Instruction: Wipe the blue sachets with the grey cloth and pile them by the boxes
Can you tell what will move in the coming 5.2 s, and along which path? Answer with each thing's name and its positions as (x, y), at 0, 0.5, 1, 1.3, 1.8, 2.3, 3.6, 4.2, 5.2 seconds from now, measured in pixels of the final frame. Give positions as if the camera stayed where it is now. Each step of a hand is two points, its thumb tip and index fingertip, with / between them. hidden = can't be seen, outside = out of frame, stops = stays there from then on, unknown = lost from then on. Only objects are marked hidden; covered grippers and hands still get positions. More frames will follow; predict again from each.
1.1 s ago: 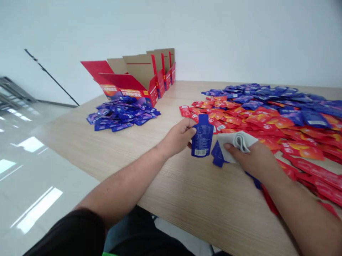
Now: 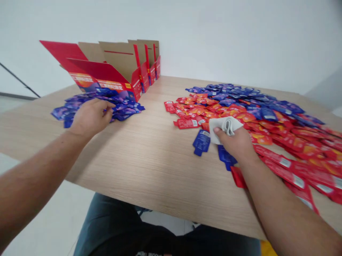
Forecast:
grey folded cloth: (224, 128) (233, 122) (230, 125) (230, 129) (201, 137) (193, 143) (191, 147) (194, 144) (198, 141)
blue sachet: (201, 142) (219, 147) (215, 141) (207, 141) (186, 152) (190, 145) (191, 146) (190, 144) (191, 143)
left hand: (114, 109)/(118, 111) (206, 146)/(209, 138) (198, 147)/(196, 148) (196, 137)/(194, 138) (189, 133)/(185, 135) (191, 134)/(189, 135) (191, 134)/(185, 135) stops
right hand: (215, 129)/(217, 128) (226, 123)/(226, 119) (223, 125)/(224, 120) (221, 128)/(223, 126) (195, 139)/(195, 136) (189, 145)/(189, 141) (189, 147)/(191, 144) (191, 145)/(192, 143) (193, 143)/(194, 140)

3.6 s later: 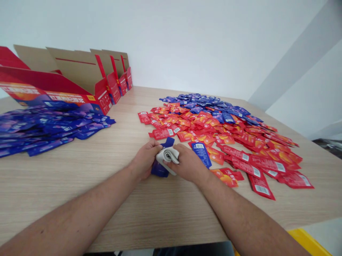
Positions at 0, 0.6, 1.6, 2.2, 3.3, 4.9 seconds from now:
grey folded cloth: (168, 159) (170, 155) (174, 151) (177, 147) (164, 167) (170, 155)
blue sachet: (161, 164) (161, 162) (161, 161) (165, 163) (166, 148) (166, 148)
right hand: (166, 160)/(168, 155) (167, 157)/(169, 154) (169, 154)/(170, 151) (173, 149)/(172, 145) (161, 172)/(163, 166) (164, 158)/(166, 154)

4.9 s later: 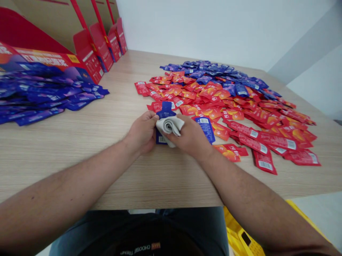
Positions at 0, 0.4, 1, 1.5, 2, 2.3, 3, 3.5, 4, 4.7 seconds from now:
grey folded cloth: (170, 129) (163, 139) (194, 106) (189, 112) (184, 116) (202, 101) (233, 90) (232, 89) (225, 92) (191, 108)
blue sachet: (165, 119) (166, 127) (168, 137) (88, 115) (44, 121) (23, 125) stops
blue sachet: (205, 129) (205, 129) (205, 129) (205, 129) (205, 129) (205, 129) (218, 141) (213, 150) (211, 146) (167, 122)
right hand: (163, 132)/(166, 127) (162, 140)/(165, 134) (187, 109)/(192, 99) (180, 115)/(185, 106) (176, 119)/(181, 110) (193, 105)/(199, 95) (230, 88)/(232, 88) (228, 87)/(230, 85) (220, 90)/(225, 87) (186, 109)/(191, 99)

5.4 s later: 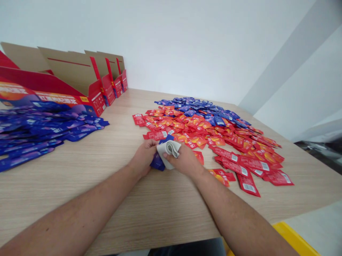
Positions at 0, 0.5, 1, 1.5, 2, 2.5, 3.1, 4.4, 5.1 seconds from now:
grey folded cloth: (169, 151) (173, 146) (173, 147) (174, 146) (172, 148) (174, 146) (176, 145) (186, 140) (175, 145)
blue sachet: (159, 159) (161, 156) (160, 157) (161, 163) (160, 164) (161, 162) (161, 161) (158, 151) (160, 162)
left hand: (164, 147)/(159, 146) (163, 146)/(158, 146) (163, 146)/(158, 146) (164, 149)/(160, 148) (164, 150)/(160, 148) (164, 149)/(160, 148) (164, 148)/(160, 148) (160, 142)/(156, 143) (167, 147)/(169, 148)
right hand: (166, 152)/(166, 147) (167, 150)/(167, 147) (168, 150)/(168, 147) (171, 147)/(172, 144) (169, 148)/(170, 145) (169, 148)/(170, 145) (171, 147)/(172, 145) (175, 141)/(177, 139) (168, 148)/(169, 143)

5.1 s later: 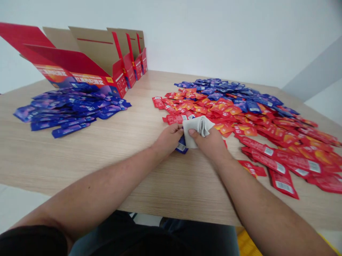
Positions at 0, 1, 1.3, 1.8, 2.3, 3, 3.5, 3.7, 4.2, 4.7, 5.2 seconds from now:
grey folded cloth: (197, 129) (182, 144) (182, 144) (222, 116) (212, 125) (204, 128) (182, 142) (180, 143) (180, 145) (178, 145) (184, 142)
blue sachet: (183, 143) (184, 129) (185, 125) (189, 140) (95, 102) hidden hidden hidden hidden hidden hidden
red and orange sachet: (174, 119) (174, 119) (174, 119) (174, 119) (174, 119) (174, 119) (174, 119) (174, 119) (174, 119) (184, 119) (174, 135)
right hand: (189, 131)/(190, 127) (179, 144)/(179, 139) (178, 146)/(179, 140) (211, 118)/(216, 114) (201, 125)/(204, 125) (195, 129)/(197, 128) (178, 146)/(180, 141) (177, 148)/(180, 142) stops

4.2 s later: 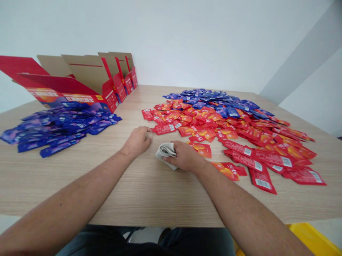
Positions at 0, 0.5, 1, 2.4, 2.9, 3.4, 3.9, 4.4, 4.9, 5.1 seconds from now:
grey folded cloth: (167, 154) (165, 154) (168, 151) (175, 147) (176, 146) (177, 143) (176, 143) (176, 144) (174, 146) (174, 147)
red and orange sachet: (164, 129) (170, 128) (156, 145) (163, 156) (161, 157) (162, 156) (161, 155) (164, 157) (164, 166) (164, 163)
left hand: (150, 137)/(152, 131) (158, 133)/(159, 133) (155, 131)/(150, 134) (164, 147)/(160, 149) (164, 149)/(160, 150) (165, 149)/(160, 150) (164, 148)/(160, 150) (165, 150)/(159, 152) (163, 157)/(161, 159) (166, 153)/(161, 154)
right hand: (164, 158)/(167, 152) (163, 159)/(166, 153) (163, 158)/(165, 151) (169, 147)/(170, 146) stops

